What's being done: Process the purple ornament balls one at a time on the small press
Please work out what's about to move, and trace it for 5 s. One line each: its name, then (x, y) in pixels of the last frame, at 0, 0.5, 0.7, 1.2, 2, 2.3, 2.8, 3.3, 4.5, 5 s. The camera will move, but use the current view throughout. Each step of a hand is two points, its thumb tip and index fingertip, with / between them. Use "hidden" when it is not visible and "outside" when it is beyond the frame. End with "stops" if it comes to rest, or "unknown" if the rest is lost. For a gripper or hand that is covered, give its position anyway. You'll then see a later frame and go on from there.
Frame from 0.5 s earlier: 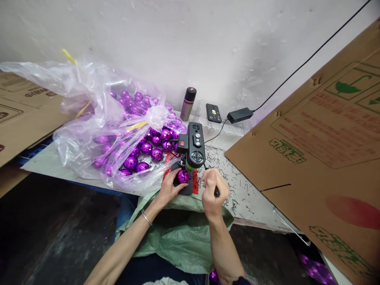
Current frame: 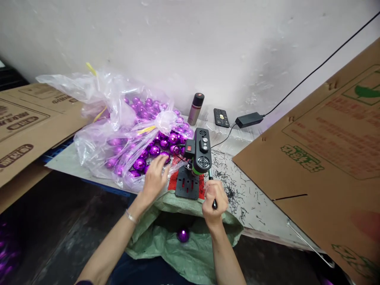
shiny purple ornament ball: (164, 158) (166, 154) (158, 154) (182, 176) (189, 179) (191, 180) (191, 180) (191, 180) (189, 188) (171, 222)
black-handled press lever: (214, 203) (213, 202) (217, 202) (222, 196) (220, 200) (219, 201) (215, 204) (210, 206) (222, 199) (216, 202)
left hand: (170, 168)/(169, 159) (172, 154)/(167, 149) (158, 151)/(158, 145) (183, 175)/(180, 169) (190, 185)/(187, 171) (192, 186)/(188, 172) (192, 187)/(188, 172) (192, 187)/(188, 172) (191, 200)/(188, 182) (162, 152)/(158, 145)
right hand: (211, 187)/(204, 199) (210, 188)/(204, 199) (212, 185)/(206, 198) (215, 178)/(210, 193) (214, 184)/(206, 194) (214, 184)/(207, 196) (210, 189)/(203, 198) (210, 194)/(202, 200) (216, 181)/(208, 193) (212, 186)/(205, 199)

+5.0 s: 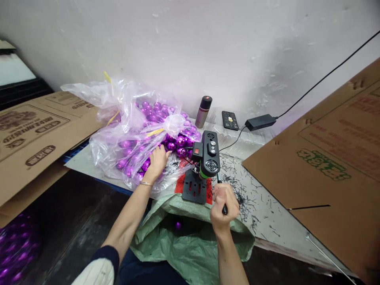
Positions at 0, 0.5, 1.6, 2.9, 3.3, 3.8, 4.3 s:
shiny purple ornament ball: (166, 156) (167, 159) (198, 182) (198, 182) (197, 197) (181, 219) hidden
shiny purple ornament ball: (160, 170) (160, 170) (160, 170) (160, 170) (160, 170) (162, 173) (178, 176)
black-handled press lever: (224, 208) (228, 207) (229, 208) (215, 210) (229, 207) (223, 210) (229, 205)
left hand: (169, 154)/(166, 148) (168, 158)/(168, 153) (199, 190)/(195, 176) (199, 189)/(195, 176) (196, 210)/(194, 191) (167, 175)/(164, 166) (175, 173)/(179, 166)
right hand: (221, 191)/(213, 204) (222, 188)/(215, 201) (222, 189)/(216, 200) (215, 200)/(208, 206) (224, 188)/(215, 199) (219, 192)/(212, 204) (223, 186)/(216, 198)

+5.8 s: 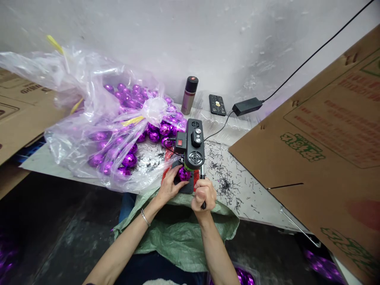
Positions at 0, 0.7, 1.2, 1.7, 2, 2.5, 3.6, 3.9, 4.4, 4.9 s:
shiny purple ornament ball: (185, 174) (184, 174) (182, 186) (162, 218) hidden hidden hidden hidden hidden hidden
shiny purple ornament ball: (129, 161) (129, 161) (129, 161) (135, 156) (138, 154) (169, 172) (185, 173) stops
black-handled press lever: (203, 203) (198, 201) (214, 198) (207, 202) (207, 203) (217, 195) (215, 199) (212, 202) (203, 204) (202, 203)
left hand: (186, 180)/(183, 166) (186, 180)/(183, 166) (184, 194)/(182, 178) (136, 160)/(131, 152) (145, 158)/(139, 144) (170, 169)/(171, 166) (187, 178)/(183, 165) stops
right hand: (202, 191)/(194, 197) (200, 192)/(192, 197) (209, 179)/(200, 191) (204, 184)/(196, 197) (205, 185)/(196, 197) (210, 174)/(204, 191) (208, 180)/(199, 190) (206, 184)/(198, 195) (202, 190)/(194, 196) (201, 191)/(194, 197)

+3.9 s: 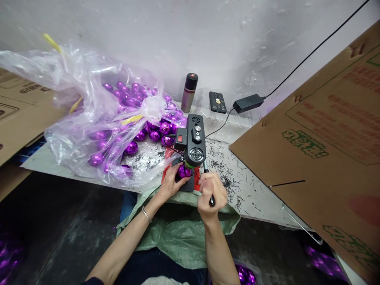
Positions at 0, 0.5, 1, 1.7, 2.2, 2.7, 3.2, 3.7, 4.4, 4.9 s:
shiny purple ornament ball: (185, 172) (184, 171) (184, 172) (184, 172) (172, 220) hidden hidden hidden hidden hidden
shiny purple ornament ball: (131, 148) (131, 148) (131, 148) (131, 148) (131, 148) (138, 142) (172, 169) (181, 170) (184, 171) (185, 172)
black-handled press lever: (211, 200) (203, 202) (202, 201) (212, 199) (209, 200) (208, 199) (216, 194) (214, 196) (204, 201) (203, 202)
left hand: (187, 177)/(183, 164) (187, 176)/(183, 164) (187, 176)/(183, 164) (187, 176)/(183, 163) (162, 183)/(160, 167) (142, 142)/(140, 137) (175, 169)/(171, 161) (183, 176)/(178, 164) (186, 177)/(182, 165) (186, 178)/(182, 165)
right hand: (205, 181)/(198, 193) (202, 188)/(193, 194) (201, 189)/(193, 195) (207, 180)/(198, 191) (205, 181)/(197, 194) (204, 182)/(196, 194) (209, 173)/(203, 190) (208, 177)/(200, 192) (202, 188)/(193, 194) (202, 189)/(194, 196)

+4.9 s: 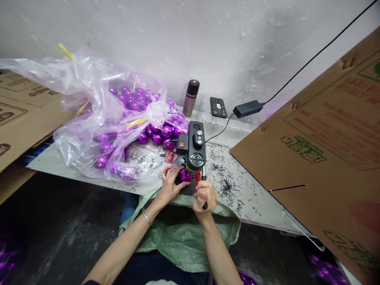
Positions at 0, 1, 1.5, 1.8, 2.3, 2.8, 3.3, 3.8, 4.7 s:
shiny purple ornament ball: (186, 175) (181, 207) hidden hidden hidden hidden hidden hidden hidden
shiny purple ornament ball: (168, 145) (168, 145) (170, 143) (168, 147) (163, 158) (175, 179) (184, 175) stops
black-handled press lever: (204, 205) (213, 201) (210, 201) (209, 202) (213, 199) (217, 196) (217, 198) (215, 200) (205, 205)
left hand: (187, 181)/(184, 168) (181, 207)/(179, 185) (171, 138)/(170, 140) unknown
right hand: (203, 192)/(195, 199) (208, 181)/(201, 195) (206, 184)/(199, 197) (206, 184)/(198, 197) (208, 181)/(201, 194) (210, 175)/(206, 192) (209, 178)/(201, 189) (209, 181)/(201, 192) (204, 191)/(195, 198)

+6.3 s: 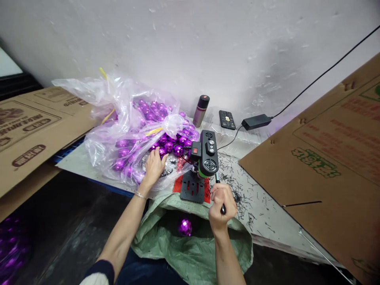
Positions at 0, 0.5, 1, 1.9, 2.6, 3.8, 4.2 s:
shiny purple ornament ball: (161, 151) (164, 157) (191, 181) (196, 181) (195, 182) (196, 180) (194, 214)
black-handled press lever: (223, 208) (228, 205) (231, 201) (230, 205) (217, 211) (223, 208) (225, 206)
left hand: (166, 157)/(163, 149) (170, 159)/(166, 151) (194, 189)/(189, 175) (198, 188)/(194, 174) (198, 188)/(194, 175) (198, 187)/(194, 173) (183, 199)/(182, 181)
right hand: (219, 191)/(212, 204) (222, 187)/(215, 200) (224, 181)/(220, 198) (222, 185)/(215, 197) (215, 196)/(207, 203) (221, 190)/(212, 200) (221, 187)/(213, 200)

